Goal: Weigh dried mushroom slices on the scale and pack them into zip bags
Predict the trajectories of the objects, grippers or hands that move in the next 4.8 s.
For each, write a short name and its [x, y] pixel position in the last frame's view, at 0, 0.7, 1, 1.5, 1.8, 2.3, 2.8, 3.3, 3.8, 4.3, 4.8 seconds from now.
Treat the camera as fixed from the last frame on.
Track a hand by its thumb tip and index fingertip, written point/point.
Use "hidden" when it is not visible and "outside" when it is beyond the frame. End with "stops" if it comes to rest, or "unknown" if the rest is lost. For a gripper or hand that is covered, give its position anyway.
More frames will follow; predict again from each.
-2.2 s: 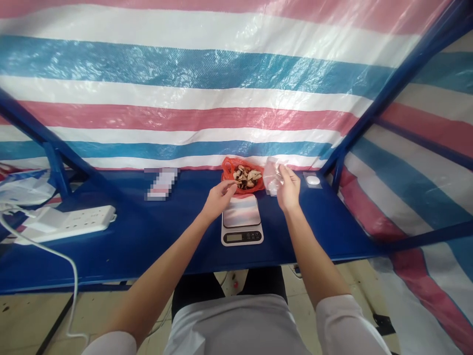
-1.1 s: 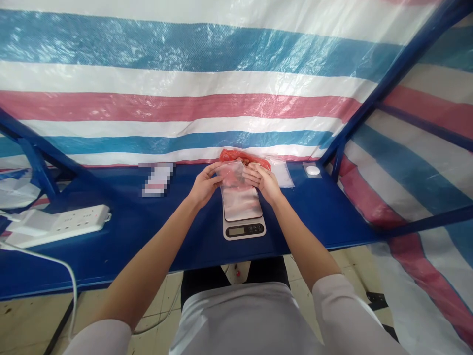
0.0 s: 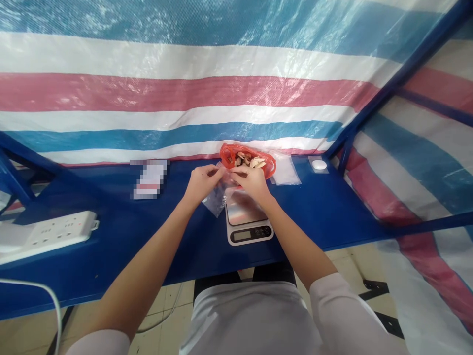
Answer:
clear zip bag: [217, 195] [221, 192] [222, 191] [232, 179] [229, 175] [217, 178] [221, 180] [220, 180] [223, 180] [226, 178] [219, 170]
left hand: [224, 170]/[224, 178] [230, 171]/[226, 178] [230, 173]/[225, 181] [237, 173]/[230, 156] [246, 187]/[223, 151] [230, 184]/[212, 160] [230, 185]/[219, 164] [231, 186]/[223, 163] [237, 190]/[223, 163] [238, 181]/[229, 164] [231, 172]/[220, 157]
right hand: [231, 173]/[227, 173] [230, 175]/[228, 175] [235, 173]/[232, 179] [240, 166]/[236, 168] [234, 167]/[230, 170] [225, 171]/[222, 173] [229, 168]/[226, 166] [221, 180]/[226, 186] [225, 177]/[220, 178] [230, 173]/[225, 171] [248, 156]/[243, 154]

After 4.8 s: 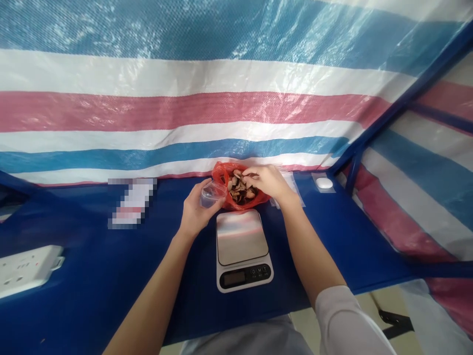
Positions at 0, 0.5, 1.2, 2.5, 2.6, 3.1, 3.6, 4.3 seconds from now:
clear zip bag: [211, 195] [210, 196] [212, 196] [213, 200] [214, 200] [214, 204] [214, 206] [212, 202]
bunch of pale dried mushroom slices: [248, 180] [251, 182] [245, 183] [240, 181] [235, 183] [219, 196] [216, 200] hidden
left hand: [225, 198]/[212, 179] [224, 198]/[212, 181] [225, 199]/[214, 180] [228, 204]/[217, 181] [230, 206]/[219, 181] [232, 208]/[223, 183] [232, 208]/[225, 186] [226, 205]/[215, 180]
right hand: [245, 177]/[240, 175] [252, 183]/[247, 178] [245, 180]/[242, 179] [245, 181]/[239, 175] [241, 183]/[235, 177] [228, 194]/[218, 196] [223, 200]/[214, 202] [244, 184]/[235, 181]

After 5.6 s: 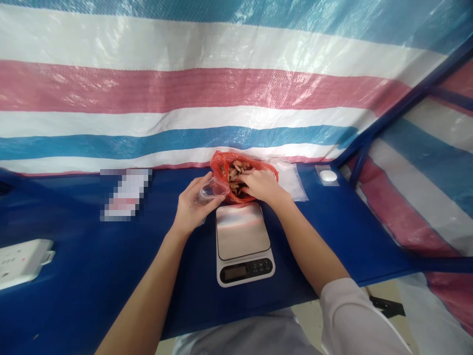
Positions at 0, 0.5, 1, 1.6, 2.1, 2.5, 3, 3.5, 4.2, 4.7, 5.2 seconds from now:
pinch of brown dried mushroom slices: hidden hidden [242, 177] [218, 194] hidden hidden hidden hidden hidden hidden hidden
dried mushroom slice: hidden hidden hidden hidden hidden hidden hidden hidden hidden [237, 179] [222, 194]
left hand: [225, 198]/[215, 173] [225, 198]/[215, 173] [226, 199]/[216, 174] [232, 206]/[223, 178] [231, 206]/[223, 178] [228, 204]/[220, 178] [225, 203]/[216, 178] [224, 202]/[214, 178] [226, 202]/[217, 178] [226, 202]/[218, 180] [230, 207]/[223, 184]
right hand: [243, 186]/[237, 181] [245, 182]/[239, 181] [246, 178]/[238, 176] [225, 192]/[217, 196] [221, 196]/[214, 202] [229, 190]/[222, 191] [247, 180]/[238, 178] [238, 185]/[237, 186] [237, 185]/[237, 186] [242, 180]/[240, 180] [228, 196]/[224, 196]

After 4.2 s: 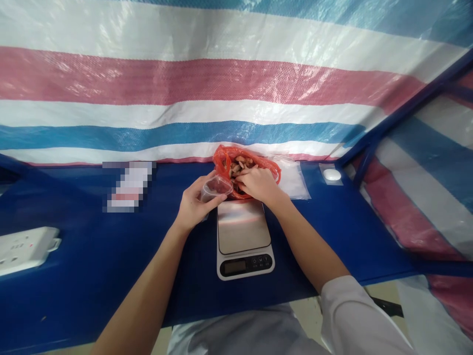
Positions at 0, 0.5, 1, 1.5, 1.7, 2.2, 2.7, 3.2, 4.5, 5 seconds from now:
clear zip bag: [214, 191] [215, 192] [216, 195] [216, 199] [215, 198] [215, 196] [233, 199] [244, 217] [248, 208] [248, 208]
dried mushroom slice: hidden [240, 174] [224, 189] [217, 198] hidden hidden hidden hidden hidden hidden
left hand: [227, 197]/[219, 173] [227, 197]/[220, 175] [231, 202]/[225, 179] [232, 206]/[226, 178] [232, 207]/[226, 177] [232, 204]/[226, 176] [232, 215]/[227, 181] [231, 228]/[229, 199] [203, 219]/[202, 200] [207, 220]/[204, 200]
right hand: [239, 181]/[239, 182] [244, 176]/[242, 176] [229, 191]/[225, 191] [226, 197]/[227, 207] [221, 198]/[220, 206] [223, 199]/[226, 207] [248, 205]/[244, 202] [273, 216]/[268, 212] [280, 207]/[277, 197] [277, 207]/[275, 193]

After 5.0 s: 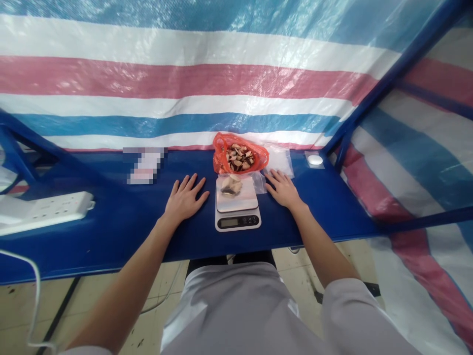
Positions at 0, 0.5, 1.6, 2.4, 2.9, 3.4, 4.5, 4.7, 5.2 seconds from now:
clear zip bag: [241, 185] [241, 185] [241, 185] [241, 185] [243, 186] [238, 183] [236, 176] stops
right hand: [265, 184]/[264, 174] [266, 184]/[265, 174] [266, 184]/[265, 174] [268, 174]/[264, 171] [259, 183]/[260, 177] [253, 173]/[250, 168] [250, 157]/[251, 153] [247, 154]/[248, 155] [249, 153]/[249, 156]

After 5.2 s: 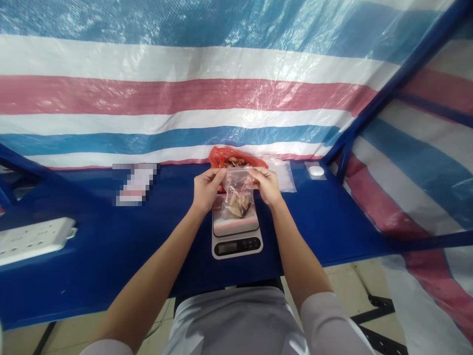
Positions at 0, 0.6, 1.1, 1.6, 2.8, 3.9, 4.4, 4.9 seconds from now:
clear zip bag: [238, 194] [238, 196] [237, 200] [237, 200] [236, 204] stops
left hand: [227, 169]/[228, 176] [224, 178]/[225, 180] [223, 180]/[223, 182] [223, 181]/[222, 182] [225, 184]/[223, 185] [230, 187]/[229, 186] [228, 186]/[226, 184] [231, 183]/[230, 181]
right hand: [248, 170]/[248, 172] [248, 172]/[249, 177] [248, 175]/[249, 178] [247, 176]/[246, 179] [241, 179]/[243, 182] stops

